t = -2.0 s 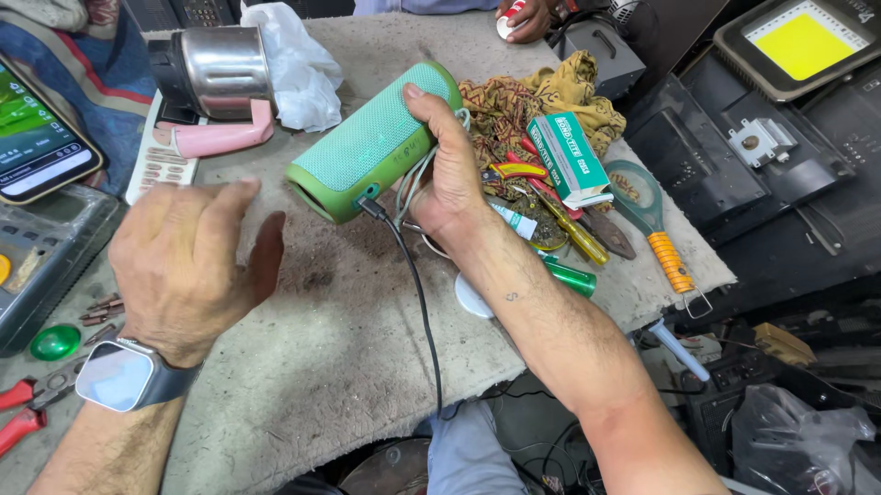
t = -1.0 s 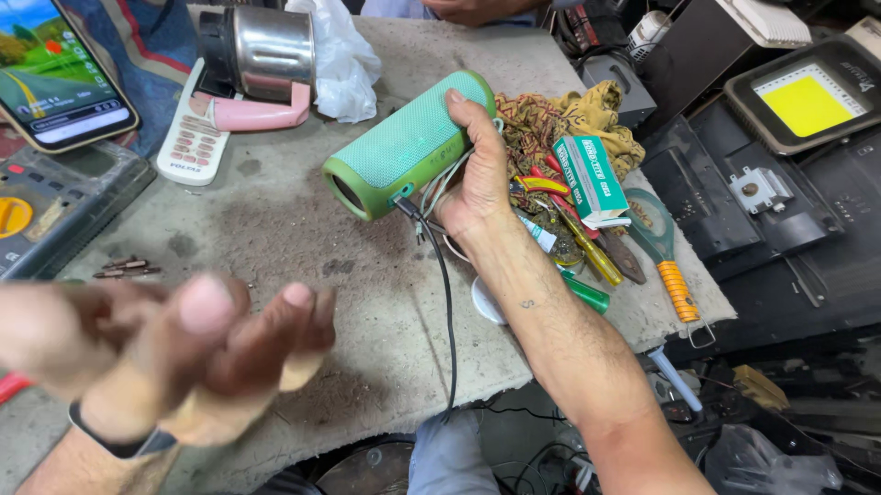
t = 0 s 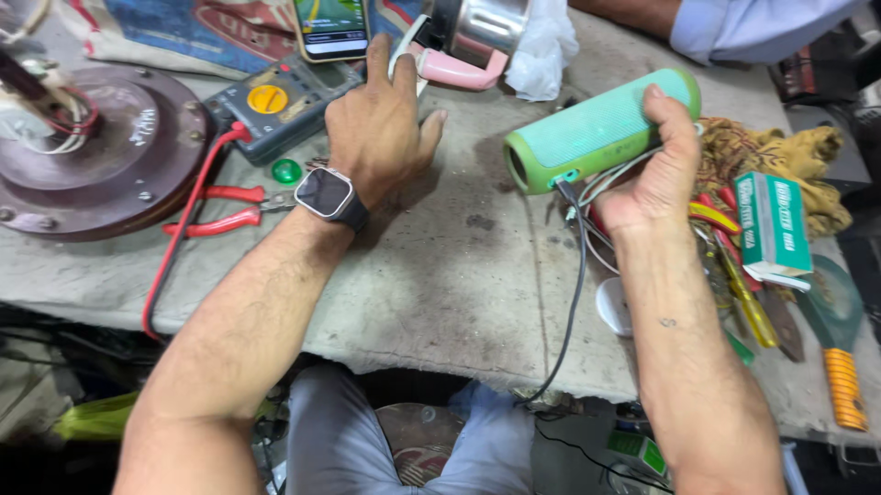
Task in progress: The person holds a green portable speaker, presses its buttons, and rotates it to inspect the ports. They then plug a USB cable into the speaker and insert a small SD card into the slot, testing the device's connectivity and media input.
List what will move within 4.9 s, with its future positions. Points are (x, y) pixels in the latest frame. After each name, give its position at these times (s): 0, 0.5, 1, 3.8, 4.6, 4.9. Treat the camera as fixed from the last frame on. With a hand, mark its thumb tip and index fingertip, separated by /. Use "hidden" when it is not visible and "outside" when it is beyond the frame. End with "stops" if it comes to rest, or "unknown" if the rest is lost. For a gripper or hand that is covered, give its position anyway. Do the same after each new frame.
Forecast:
green portable speaker: (602, 131) (601, 125) (596, 121) (539, 149) (512, 133) (499, 139)
black USB cable: (577, 296) (578, 287) (573, 281) (536, 264) (504, 260) (489, 264)
left hand: (444, 113)/(407, 50) (424, 57)/(363, 4) (429, 61)/outside unknown
right hand: (656, 89)/(641, 86) (652, 91)/(641, 89) (647, 83)/(639, 79) (591, 108)/(583, 105) (582, 88)/(540, 121) (573, 100)/(541, 154)

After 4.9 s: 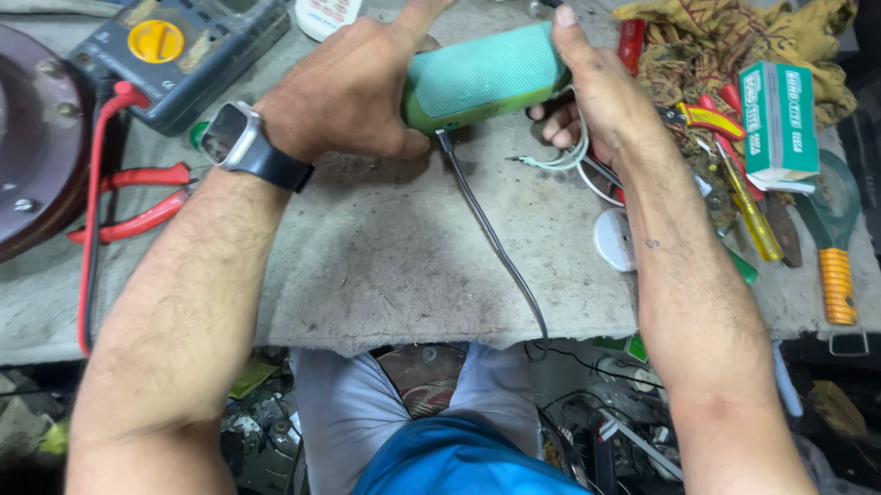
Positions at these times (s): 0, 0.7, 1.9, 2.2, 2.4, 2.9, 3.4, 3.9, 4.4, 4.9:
green portable speaker: (485, 77) (487, 76) (491, 81) (491, 80) (488, 82) (490, 90) (483, 88) (481, 90) (471, 105) (457, 99)
black USB cable: (497, 243) (500, 246) (498, 255) (498, 255) (498, 255) (498, 255) (498, 255) (498, 255) (498, 255) (500, 288)
left hand: (420, 136)/outside (425, 138)/outside (433, 158)/outside (429, 159)/outside (427, 158)/outside (428, 169)/(457, 12) (416, 166)/(443, 16) (424, 169)/(449, 1) (412, 184)/(475, 66) (394, 171)/(454, 48)
right hand: (572, 13)/(532, 83) (559, 10)/(566, 55) outside/(600, 52) outside/(598, 52) outside/(598, 54) (591, 1)/(599, 50) outside/(596, 46) outside/(632, 7) (624, 29)/(620, 63) (436, 187)/(449, 178)

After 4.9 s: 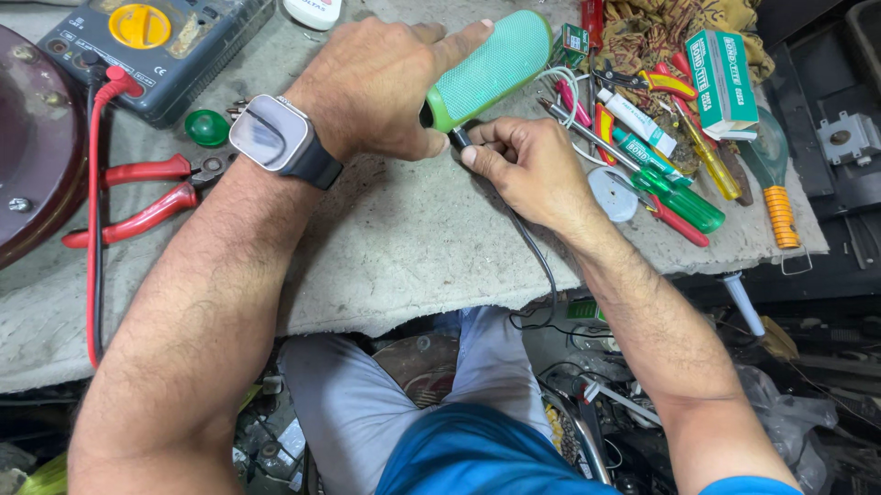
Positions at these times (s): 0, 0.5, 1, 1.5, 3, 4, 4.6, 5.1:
green portable speaker: (489, 70) (486, 67) (479, 67) (468, 67) (456, 55) (462, 60) (459, 64) (463, 69)
black USB cable: (530, 241) (529, 245) (530, 248) (527, 248) (528, 242) (527, 252) (497, 222) (497, 222)
left hand: (430, 142)/(485, 24) (431, 136)/outside (431, 135)/(405, 11) (430, 134)/outside (429, 122)/outside (423, 130)/outside (441, 145)/outside (482, 159)/outside
right hand: (466, 155)/(473, 148) (461, 154)/(479, 164) (463, 155)/(488, 166) (474, 155)/(492, 169) (467, 126)/(478, 143) (459, 131)/(476, 153) (525, 129)/(517, 152) (640, 360)/(621, 345)

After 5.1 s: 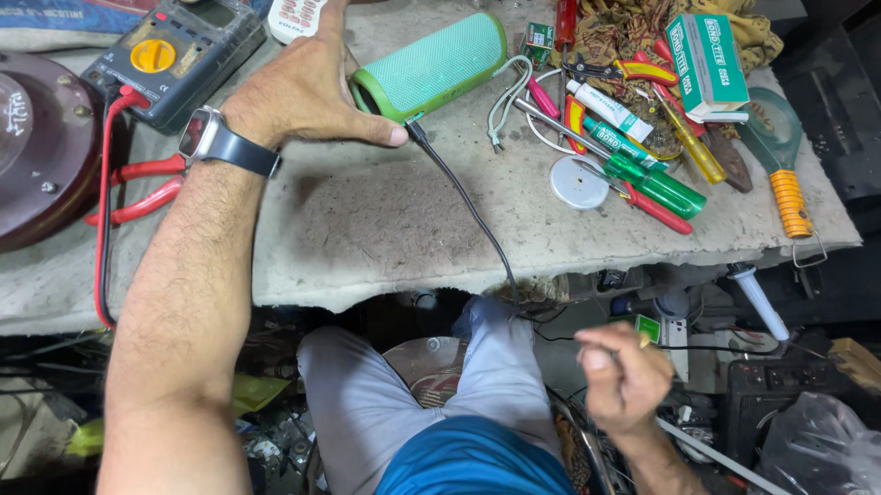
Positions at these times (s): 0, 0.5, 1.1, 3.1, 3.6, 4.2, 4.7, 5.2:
left hand: (416, 142)/outside (349, 88)/(305, 46) outside outside outside outside outside outside
right hand: (597, 345)/(582, 331) (497, 413)/(498, 411) outside unknown

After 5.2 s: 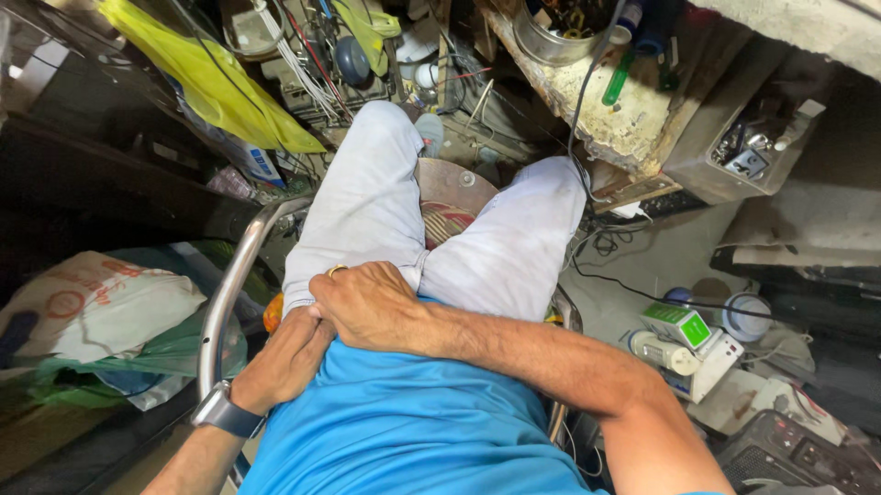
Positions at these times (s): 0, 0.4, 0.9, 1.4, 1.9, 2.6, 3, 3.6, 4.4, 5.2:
black USB cable: (584, 85) (584, 85) (584, 85) (584, 85) (584, 85) (584, 85) (584, 85) (584, 85) outside outside
left hand: (331, 322)/(337, 319) (361, 281)/(363, 283) (356, 269)/(356, 255) (378, 249)/(376, 213) (332, 298)/(335, 275) outside unknown
right hand: (317, 309)/(336, 299) (320, 310)/(338, 303) (327, 271)/(342, 264) (359, 223)/(330, 210) (372, 203)/(359, 203) outside outside outside outside outside

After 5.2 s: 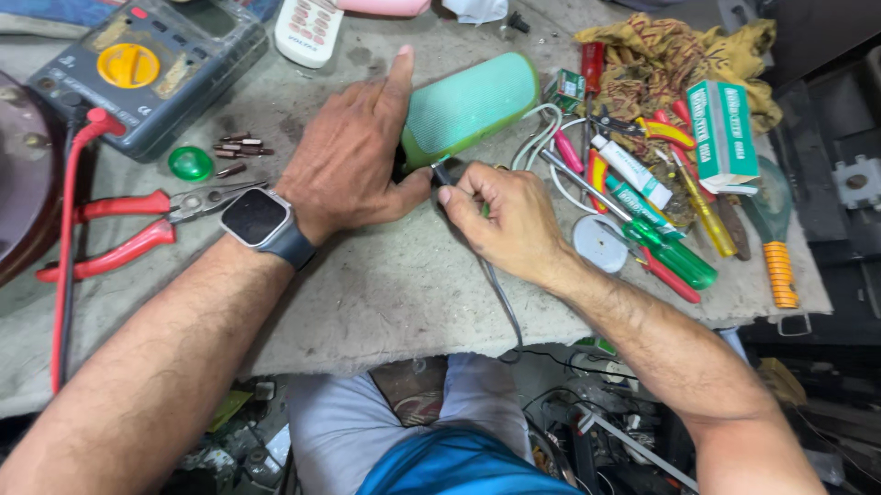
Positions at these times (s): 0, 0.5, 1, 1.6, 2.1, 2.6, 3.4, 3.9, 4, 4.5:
green portable speaker: (468, 110) (470, 108) (462, 109) (444, 109) (440, 102) (445, 97) stops
black USB cable: (493, 275) (493, 279) (508, 284) (488, 364) (463, 397) stops
small green port cover: (486, 209) (486, 211) (518, 212) (483, 416) (513, 159) (547, 133) (567, 132) (607, 150) (606, 154) (493, 139)
left hand: (420, 176)/(395, 46) (424, 179)/(397, 47) (422, 181)/(396, 38) (422, 163)/(371, 20) (414, 160)/(359, 19) (413, 161)/(358, 18) (414, 180)/(357, 2) (417, 181)/(366, 7) stops
right hand: (446, 195)/(470, 207) (446, 195)/(470, 207) (469, 202)/(490, 217) (452, 437)/(470, 425) (533, 164)/(507, 142) (559, 130)/(541, 111) (580, 138)/(576, 109) (676, 105)/(615, 143) (671, 108)/(616, 145) (507, 142)/(507, 121)

